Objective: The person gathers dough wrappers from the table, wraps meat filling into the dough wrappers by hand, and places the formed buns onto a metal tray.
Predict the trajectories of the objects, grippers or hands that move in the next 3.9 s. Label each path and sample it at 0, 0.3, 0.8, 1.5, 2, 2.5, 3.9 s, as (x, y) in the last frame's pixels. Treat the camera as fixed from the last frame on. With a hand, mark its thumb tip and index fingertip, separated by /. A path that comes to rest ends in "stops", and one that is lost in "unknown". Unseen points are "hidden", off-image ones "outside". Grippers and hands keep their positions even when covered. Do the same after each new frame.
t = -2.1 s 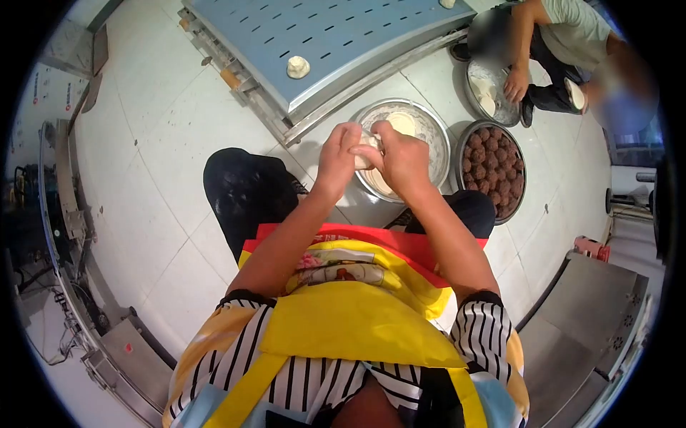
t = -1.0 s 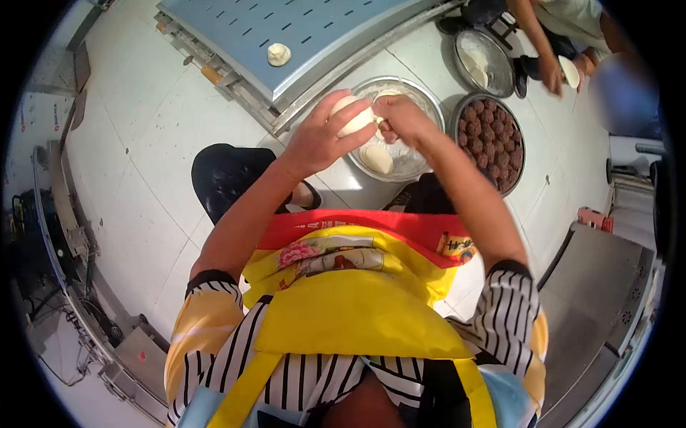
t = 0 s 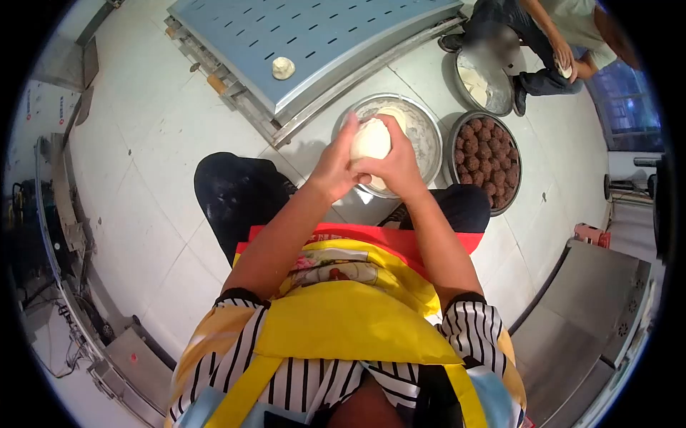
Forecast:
white stuffed bun: (370, 142) (369, 140) (367, 138) (358, 139) (355, 139) (350, 144) (310, 45)
left hand: (341, 111)/(379, 134) (341, 111)/(380, 129) (339, 103)/(377, 131) (331, 103)/(369, 127) (326, 105)/(366, 122) (327, 109)/(362, 122) (253, 75)/(266, 78)
right hand: (354, 160)/(369, 123) (347, 154)/(366, 119) (343, 154)/(358, 122) (339, 153)/(354, 116) (334, 155)/(351, 112) (332, 161)/(342, 110) (314, 47)/(307, 36)

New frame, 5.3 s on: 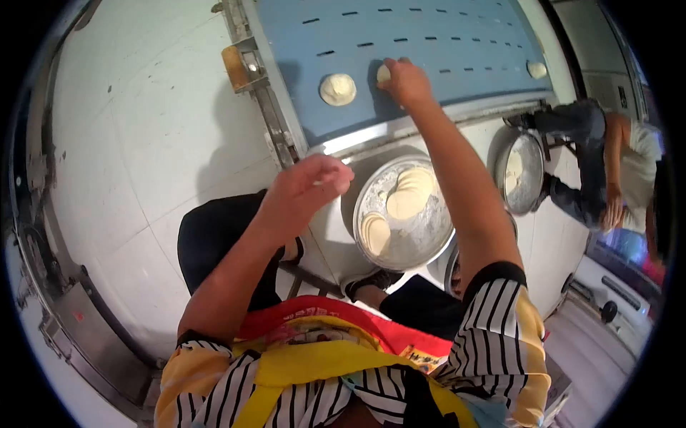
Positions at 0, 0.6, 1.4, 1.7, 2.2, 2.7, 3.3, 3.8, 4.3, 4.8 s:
white stuffed bun: (386, 75) (399, 81) stops
round white dough wrapper: (377, 235) (377, 235) (381, 236) (421, 246) (482, 293) (455, 292) (481, 277) (460, 312) (423, 347) (418, 349)
brown meat filling ball: hidden hidden hidden hidden hidden hidden (493, 271) (469, 301) (424, 340) (419, 329)
left hand: (341, 182)/(348, 175) (338, 176)/(351, 175) (372, 189)/(379, 188) (383, 195)/(384, 192) (462, 267)/(478, 264) (445, 288)/(455, 261) (465, 256)/(475, 251) (458, 284)/(472, 278) (421, 347)/(436, 318) (424, 339)/(429, 309)
right hand: (378, 85)/(387, 63) (406, 233)/(411, 228) (395, 238)/(392, 236) (427, 256)/(424, 244) (488, 287)/(502, 274) (478, 273)/(489, 268) (487, 269)/(496, 268) (464, 317)/(487, 302) (455, 311)/(448, 304) (440, 318)/(443, 316)

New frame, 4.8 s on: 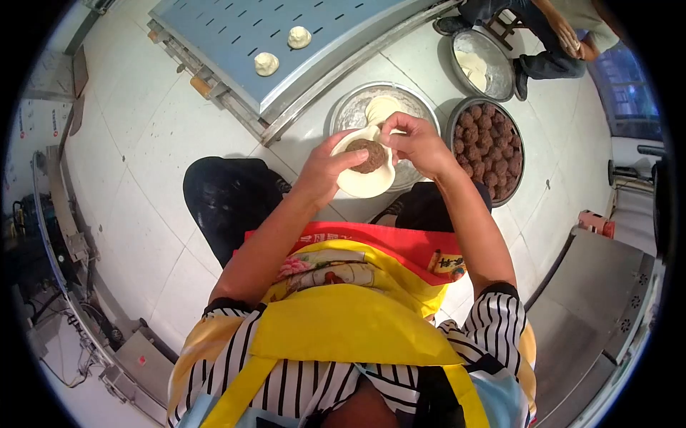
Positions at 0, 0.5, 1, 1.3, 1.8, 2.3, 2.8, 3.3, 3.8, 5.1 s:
round white dough wrapper: (364, 164) (363, 161) (364, 167) (362, 161) (360, 150) (357, 161) (360, 162) (363, 162) (362, 162) (355, 164)
left hand: (364, 152)/(365, 134) (364, 149)/(364, 133) (368, 158)/(366, 139) (364, 153)/(360, 137) (361, 147)/(361, 129) (359, 154)/(364, 137) (362, 156)/(367, 144) (369, 149)/(374, 141) (360, 153)/(367, 145) (330, 140)/(356, 138)
right hand: (382, 138)/(386, 137) (380, 139)/(382, 136) (379, 149)/(380, 147) (380, 147)/(381, 146) (382, 145)/(384, 140) (375, 158)/(377, 152) (370, 163)/(372, 158) (378, 156)/(381, 151) (373, 161)/(375, 159) (367, 158)/(367, 155)

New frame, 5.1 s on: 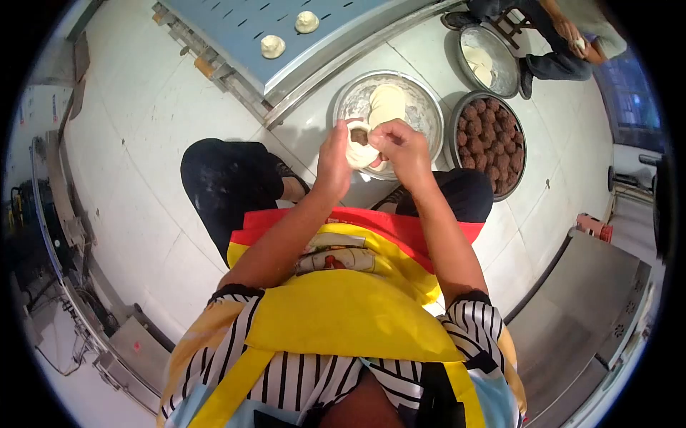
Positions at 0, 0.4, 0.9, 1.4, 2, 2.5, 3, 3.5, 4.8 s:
left hand: (336, 121)/(362, 120) (335, 105)/(374, 119) (337, 100)/(370, 113) (341, 98)/(367, 118) (341, 92)/(372, 112) (342, 94)/(365, 125) (338, 101)/(362, 114) (353, 100)/(378, 110) (346, 108)/(375, 117)
right hand: (372, 140)/(373, 137) (373, 138)/(374, 134) (372, 136)/(374, 132) (364, 146)/(363, 139) (363, 141)/(370, 134) (352, 150)/(359, 139) (357, 145)/(368, 104) (350, 136)/(360, 111) (340, 143)/(350, 119)

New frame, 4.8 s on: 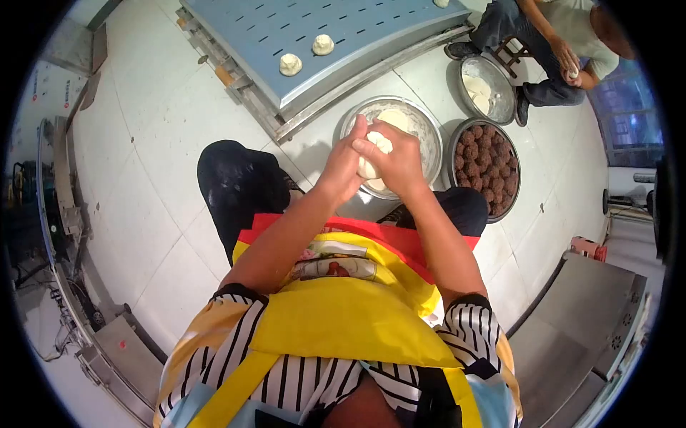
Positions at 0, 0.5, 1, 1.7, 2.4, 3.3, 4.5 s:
round white dough wrapper: (373, 153) (363, 158) (365, 143) (361, 151) (366, 152) (366, 150) (355, 156)
left hand: (360, 118)/(383, 129) (356, 120)/(376, 132) (349, 119)/(370, 124) (347, 122)/(371, 131) (348, 126)/(369, 129) (345, 126)/(367, 126) (335, 118)/(369, 137)
right hand: (355, 147)/(363, 128) (349, 149)/(349, 138) (349, 134)/(353, 124) (345, 144)/(344, 133) (350, 139)/(348, 135) (348, 140)/(347, 134) (362, 142)/(375, 138)

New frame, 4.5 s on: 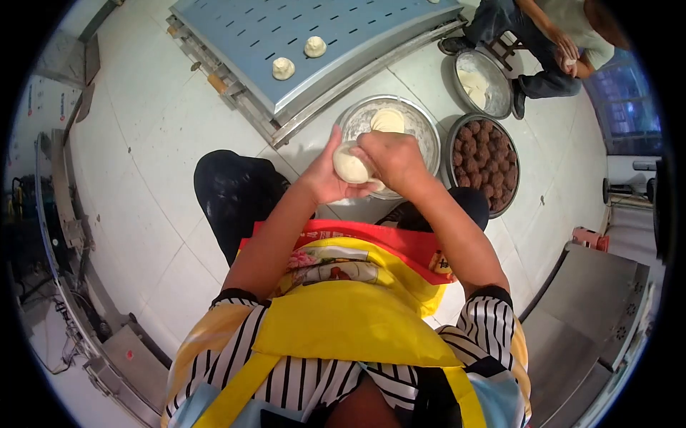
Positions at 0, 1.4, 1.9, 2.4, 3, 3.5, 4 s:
round white dough wrapper: (352, 163) (370, 149) (381, 144) (380, 139) (371, 140) (370, 146) (364, 153)
left hand: (330, 124)/(366, 142) (348, 121)/(382, 140) (356, 109)/(388, 137) (350, 108)/(389, 130) (340, 108)/(378, 134) (343, 112)/(380, 137) (339, 115)/(383, 138)
right hand: (358, 149)/(371, 145) (369, 165)/(378, 117) (362, 161)/(374, 130) (356, 155)/(374, 124) (349, 158)/(369, 123) (350, 152)/(365, 125) (349, 160)/(360, 128)

